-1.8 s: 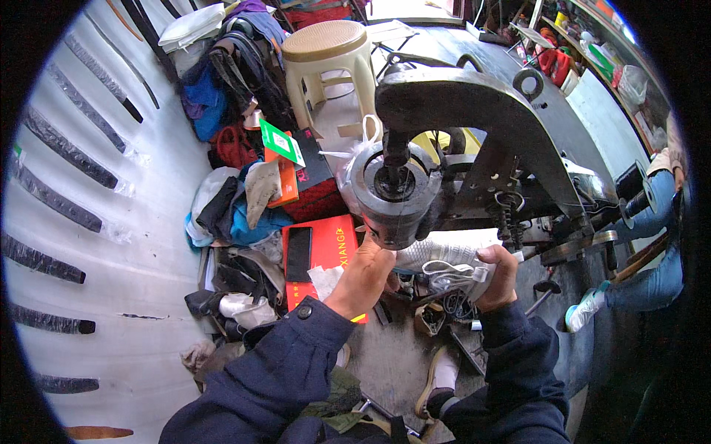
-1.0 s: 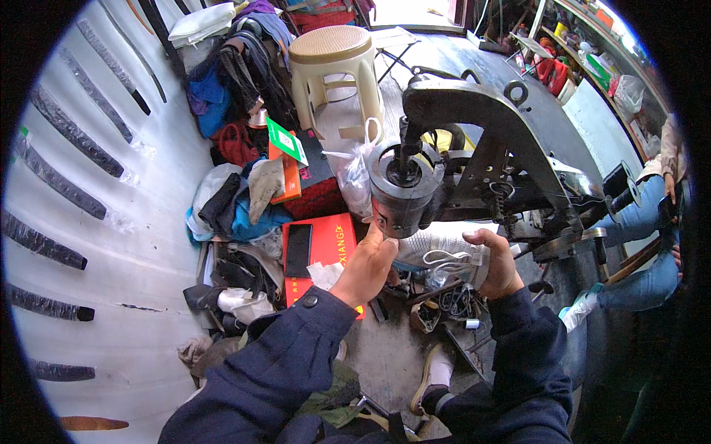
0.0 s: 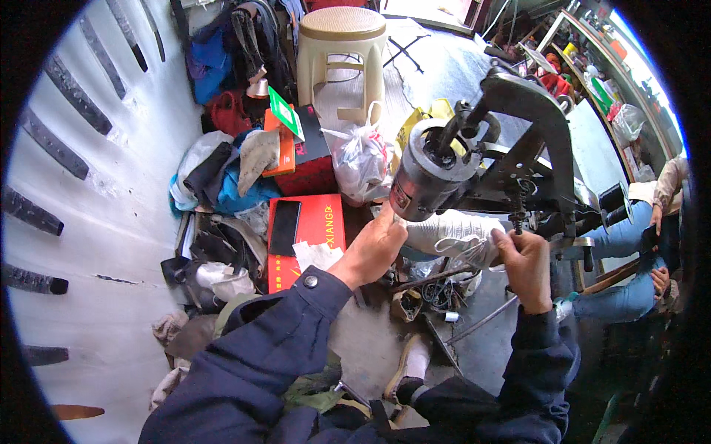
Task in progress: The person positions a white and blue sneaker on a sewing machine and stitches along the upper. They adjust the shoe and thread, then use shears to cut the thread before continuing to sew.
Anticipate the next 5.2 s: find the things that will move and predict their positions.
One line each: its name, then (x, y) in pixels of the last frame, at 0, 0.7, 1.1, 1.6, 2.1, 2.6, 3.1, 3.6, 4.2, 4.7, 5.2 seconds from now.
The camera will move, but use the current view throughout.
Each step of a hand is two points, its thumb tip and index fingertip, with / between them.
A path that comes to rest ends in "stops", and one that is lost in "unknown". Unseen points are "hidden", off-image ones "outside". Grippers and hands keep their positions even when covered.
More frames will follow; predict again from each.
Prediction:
white and blue sneaker: (453, 238) (444, 239) (436, 236) (429, 243) (450, 243) (453, 242) (460, 241) (461, 240) (459, 241) (452, 238) (449, 240)
left hand: (401, 227)/(407, 193) (401, 227)/(404, 204) (399, 226)/(405, 190) (398, 229)/(404, 203) (399, 228)/(408, 195) (397, 229)/(403, 196) (414, 237)/(408, 201) stops
right hand: (497, 234)/(502, 249) (455, 215)/(460, 212) (436, 243)/(446, 222) (427, 233)/(439, 218) (476, 215)/(472, 193) (507, 205)/(508, 211) (590, 259)/(596, 254) (590, 254)/(587, 258) (538, 269)/(541, 267) (441, 232)/(446, 205) (447, 238)/(449, 231)

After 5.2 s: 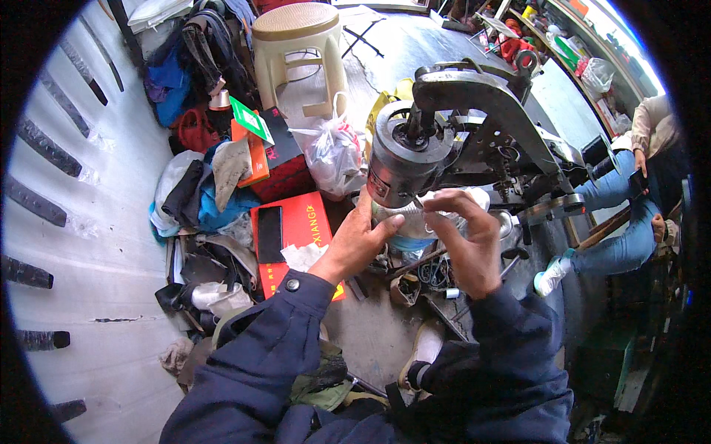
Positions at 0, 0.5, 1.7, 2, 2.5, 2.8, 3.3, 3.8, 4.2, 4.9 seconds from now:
left hand: (402, 220)/(390, 184) (400, 223)/(389, 187) (398, 220)/(387, 191) (395, 220)/(387, 190) (361, 190)/(367, 169) (359, 187)/(359, 174) (393, 227)/(384, 186) (395, 220)/(392, 197) (397, 224)/(389, 188) (369, 211)/(359, 192)
right hand: (433, 218)/(433, 210) (517, 236)/(519, 238) (520, 237)/(517, 239) (578, 213)/(571, 218) (519, 238)/(518, 242) (518, 234)/(515, 239) (546, 223)/(539, 227) (528, 234)/(525, 238) (576, 215)/(572, 218) (515, 234)/(513, 234)

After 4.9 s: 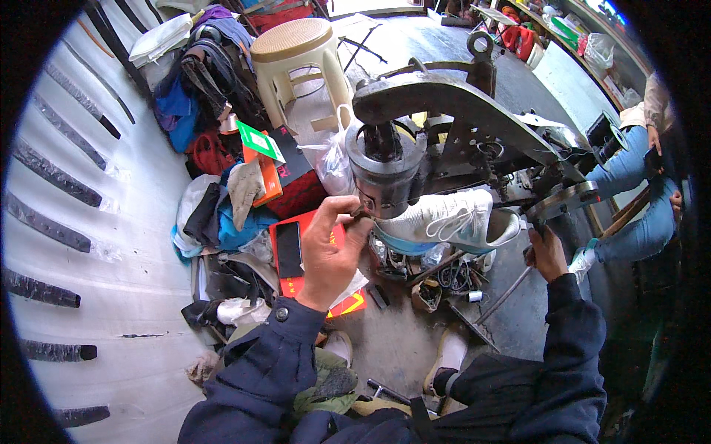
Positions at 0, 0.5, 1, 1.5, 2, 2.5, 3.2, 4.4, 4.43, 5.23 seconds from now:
left hand: (371, 222)/(359, 205) (395, 230)/(391, 212) (350, 205)/(376, 194) (369, 230)/(376, 193) (373, 234)/(379, 192) (415, 233)/(372, 195) (411, 237)/(379, 188) (407, 242)/(385, 193) stops
right hand: (532, 231)/(530, 231) (594, 202)/(588, 206) (532, 231)/(531, 236) (528, 231)/(528, 237) (585, 209)/(584, 210) (534, 229)/(531, 231) (581, 223)/(580, 208) (599, 201)/(594, 202) (596, 203)/(592, 202) (577, 211)/(576, 211)

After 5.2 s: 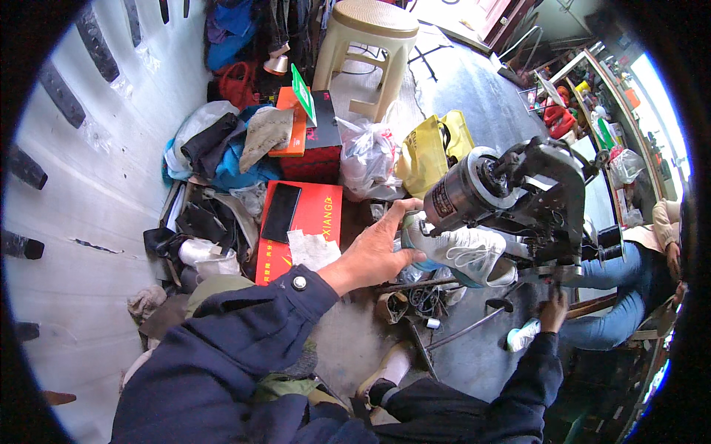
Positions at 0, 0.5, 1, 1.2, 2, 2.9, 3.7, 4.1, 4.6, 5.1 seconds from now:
left hand: (420, 256)/(420, 206) (420, 256)/(420, 209) (419, 255)/(423, 206) (420, 256)/(423, 207) (419, 258)/(418, 208) (422, 256)/(429, 189) (410, 257)/(416, 204) (409, 251)/(418, 212) (412, 250)/(420, 207) (417, 248)/(424, 204)
right hand: (552, 286)/(551, 286) (573, 283)/(569, 283) (518, 285)/(513, 293) (518, 283)/(512, 295) (521, 293)/(519, 293) (511, 285)/(507, 289) (511, 285)/(507, 291) (510, 286)/(505, 293) (569, 285)/(565, 288) (533, 283)/(528, 284)

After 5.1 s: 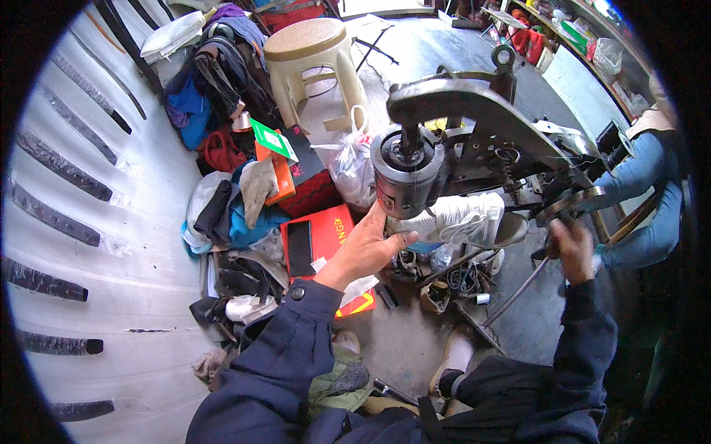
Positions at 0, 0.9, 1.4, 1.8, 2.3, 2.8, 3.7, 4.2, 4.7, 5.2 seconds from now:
left hand: (415, 239)/(409, 194) (417, 229)/(411, 204) (410, 229)/(405, 199) (384, 209)/(377, 194) (411, 237)/(399, 218) (413, 233)/(404, 213) (385, 223)/(376, 195) (389, 245)/(383, 227) (407, 247)/(379, 168) (421, 238)/(384, 180)
right hand: (560, 224)/(555, 226) (600, 209)/(597, 210) (539, 236)/(539, 237) (539, 235)/(540, 239) (573, 218)/(568, 222) (547, 236)/(545, 237) (539, 236)/(541, 243) (543, 231)/(541, 234) (574, 223)/(575, 224) (543, 230)/(544, 240)

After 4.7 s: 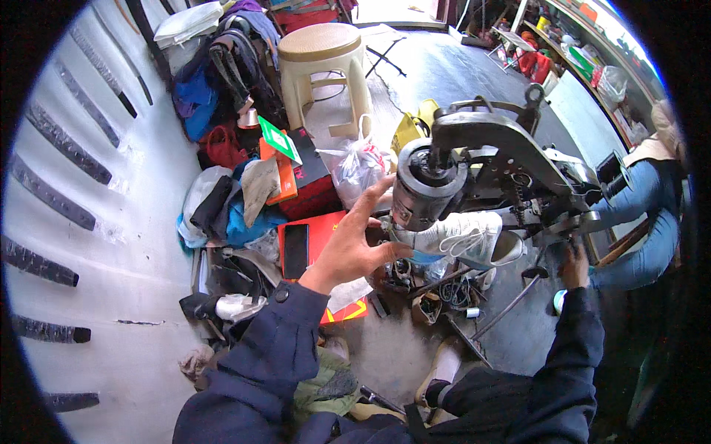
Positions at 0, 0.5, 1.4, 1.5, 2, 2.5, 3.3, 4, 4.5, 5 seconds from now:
left hand: (411, 257)/(389, 179) (425, 250)/(394, 191) (425, 253)/(411, 204) (425, 254)/(412, 203) (426, 255)/(411, 201) (427, 257)/(414, 207) (425, 258)/(413, 212) (426, 259)/(412, 207) (404, 242)/(394, 200) (406, 259)/(404, 239)
right hand: (567, 244)/(567, 245) (537, 249)/(536, 259) (545, 248)/(541, 252) (567, 239)/(563, 241) (552, 251)/(551, 255) (589, 234)/(587, 233) (565, 245)/(566, 242) (577, 240)/(578, 237) (535, 252)/(533, 256) (533, 252)/(532, 255)

